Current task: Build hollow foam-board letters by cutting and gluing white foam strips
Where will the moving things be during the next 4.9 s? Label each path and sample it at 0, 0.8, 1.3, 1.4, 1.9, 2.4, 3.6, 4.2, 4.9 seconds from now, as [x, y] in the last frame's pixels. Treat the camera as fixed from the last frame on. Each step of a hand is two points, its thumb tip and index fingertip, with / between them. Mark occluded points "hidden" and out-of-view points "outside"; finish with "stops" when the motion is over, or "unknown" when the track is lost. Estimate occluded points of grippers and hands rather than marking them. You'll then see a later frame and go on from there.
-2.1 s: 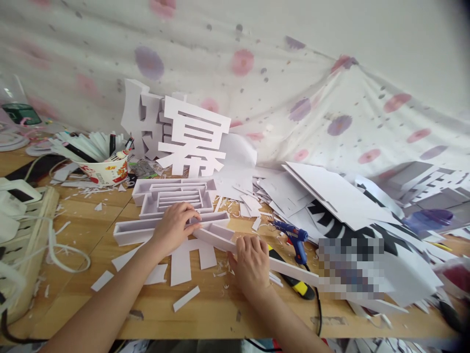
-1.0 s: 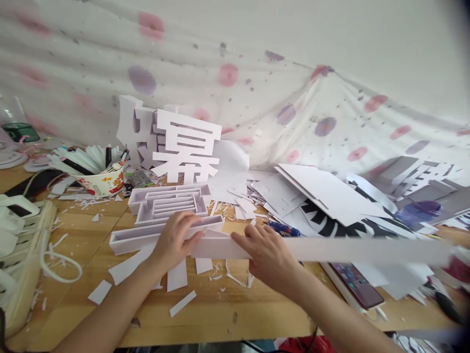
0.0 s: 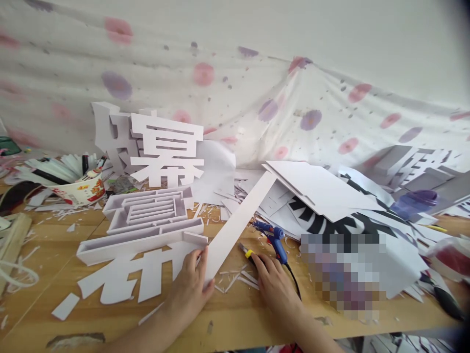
yellow and black utility knife: [256, 260] [235, 258] [231, 258] [231, 258] [231, 258] [231, 261] [246, 271] [251, 266] [232, 261]
left hand: [205, 275]/[210, 246] [218, 275]/[227, 266] stops
right hand: [266, 273]/[251, 255] [252, 270]/[228, 244] [251, 271]/[225, 246] [251, 270]/[224, 246] [251, 269]/[225, 246] [248, 271]/[223, 248] [269, 284]/[240, 260] [266, 276]/[243, 253] [248, 271]/[226, 248]

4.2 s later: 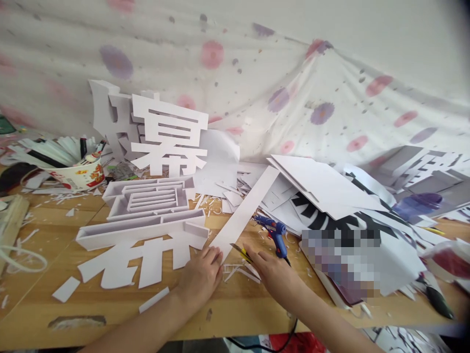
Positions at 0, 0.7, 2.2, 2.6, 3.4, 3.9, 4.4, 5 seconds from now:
long white foam strip: [245, 211] [248, 208] [239, 209] [239, 203] [241, 194] [238, 199] stops
short white foam piece: hidden hidden hidden [218, 242] [215, 255] [198, 253] [193, 237] [184, 238]
yellow and black utility knife: [251, 258] [233, 253] [247, 235] [255, 230] [251, 226] [233, 228] [239, 238] [239, 238]
left hand: [219, 263]/[226, 257] [219, 264]/[227, 257] [212, 260]/[221, 259] [213, 258]/[225, 261] [204, 268]/[216, 277] [192, 265]/[206, 270] [169, 243]/[181, 237] [163, 221]/[166, 223]
right hand: [265, 269]/[244, 246] [248, 263]/[227, 239] [251, 244]/[238, 226] [246, 227]/[251, 210] [239, 217]/[240, 203] [227, 231]/[225, 221] [205, 246]/[206, 253] [198, 245]/[199, 249]

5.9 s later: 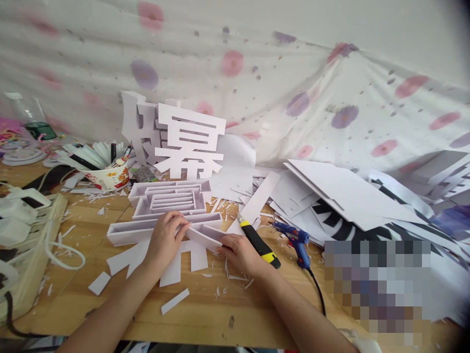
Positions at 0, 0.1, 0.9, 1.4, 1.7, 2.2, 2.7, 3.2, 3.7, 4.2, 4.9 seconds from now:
short white foam piece: [205, 240] [205, 240] [237, 236] [235, 215] [237, 218] [240, 223] [241, 227] [241, 230] [244, 235] stops
yellow and black utility knife: [259, 243] [259, 243] [258, 244] [257, 227] [258, 238] [256, 245] [257, 248] [258, 250] [262, 252] [265, 244] [263, 253]
left hand: [186, 222]/[187, 226] [187, 222]/[188, 225] [247, 249]/[247, 242] [242, 225]/[240, 200] [245, 231]/[243, 206] [251, 240]/[246, 213] [253, 246]/[248, 219] [251, 249]/[247, 226] [253, 255]/[252, 228] [253, 252]/[253, 232] [253, 257]/[251, 230]
right hand: [219, 247]/[225, 256] [219, 247]/[225, 256] [243, 243]/[243, 229] [259, 234]/[254, 221] [264, 244]/[252, 233] [262, 246]/[255, 241] [262, 246]/[256, 242] [262, 247]/[259, 246] [264, 250]/[266, 249] [268, 247]/[267, 245] [265, 250]/[268, 249]

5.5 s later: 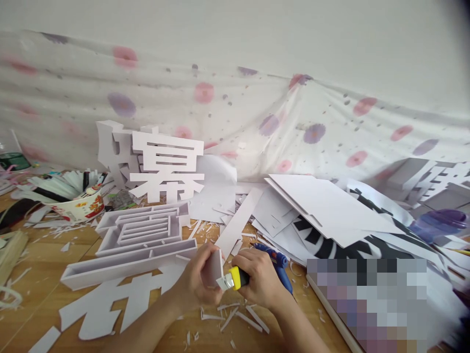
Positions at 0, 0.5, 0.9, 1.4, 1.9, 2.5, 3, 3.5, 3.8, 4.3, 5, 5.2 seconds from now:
short white foam piece: [214, 269] [215, 273] [215, 272] [214, 272] [214, 273] [215, 276] [223, 295] [212, 262] [207, 260] [215, 252] [216, 264] [213, 270]
yellow and black utility knife: [240, 277] [242, 271] [241, 277] [241, 277] [241, 269] [240, 274] [244, 256] [239, 255] [234, 258] [246, 267] [240, 278] [235, 282]
left hand: [220, 288]/[221, 261] [220, 287]/[222, 266] [220, 286]/[222, 265] [221, 288]/[221, 266] [219, 288]/[221, 267] [217, 291]/[221, 271] [221, 311]/[229, 284] [222, 270]/[216, 243] [202, 238]/[198, 232] [201, 237]/[194, 244] [216, 289]/[213, 237] [219, 291]/[221, 251]
right hand: [237, 278]/[237, 279] [240, 273]/[238, 274] [239, 275]/[238, 277] [238, 277]/[237, 278] [241, 271]/[238, 270] [239, 274]/[238, 275] [241, 259]/[238, 259] [229, 255]/[230, 255] [229, 260]/[230, 251] [231, 256]/[232, 248] [237, 274]/[226, 264] [236, 280]/[222, 263]

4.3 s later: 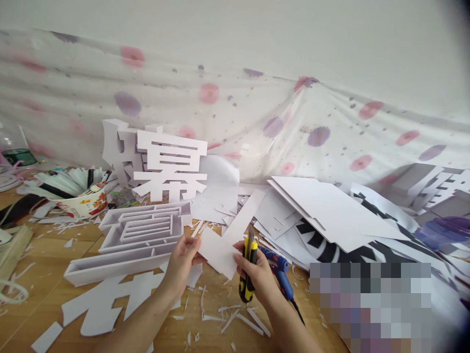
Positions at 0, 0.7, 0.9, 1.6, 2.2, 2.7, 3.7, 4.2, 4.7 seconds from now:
short white foam piece: [218, 252] [219, 264] [216, 270] [216, 273] [216, 276] [215, 280] [224, 297] [208, 266] [214, 269]
yellow and black utility knife: [248, 269] [242, 280] [237, 283] [240, 285] [242, 278] [242, 273] [253, 270] [241, 282] [238, 292]
left hand: [204, 237]/[196, 244] [219, 289]/[216, 237] [221, 292]/[224, 252] [215, 289]/[227, 264] [212, 291]/[227, 268] [208, 294]/[225, 264] [229, 286]/[230, 272] [219, 272]/[217, 257] [221, 276]/[220, 259]
right hand: [234, 256]/[235, 249] [239, 275]/[229, 265] [238, 281]/[225, 263] [244, 287]/[239, 285] [244, 281]/[241, 281] [243, 274]/[241, 276] [238, 270]/[235, 273] [237, 283]/[227, 275] [237, 294]/[222, 281]

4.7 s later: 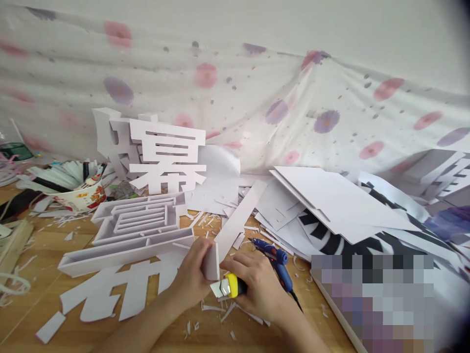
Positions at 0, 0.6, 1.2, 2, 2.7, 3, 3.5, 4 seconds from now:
short white foam piece: [211, 262] [211, 262] [210, 264] [210, 264] [212, 267] [211, 267] [212, 274] [216, 272]
yellow and black utility knife: [236, 285] [235, 284] [238, 276] [235, 285] [237, 274] [236, 279] [238, 267] [234, 254]
left hand: [219, 269]/[218, 252] [217, 267]/[216, 253] [213, 266]/[218, 254] [216, 268]/[217, 255] [213, 269]/[219, 258] [214, 269]/[219, 260] [210, 275]/[221, 263] [216, 278]/[225, 254]
right hand: [235, 287]/[220, 274] [234, 285]/[219, 273] [238, 277]/[223, 267] [231, 284]/[222, 278] [235, 277]/[225, 273] [233, 279]/[225, 274] [236, 269]/[226, 265] [230, 257]/[228, 247]

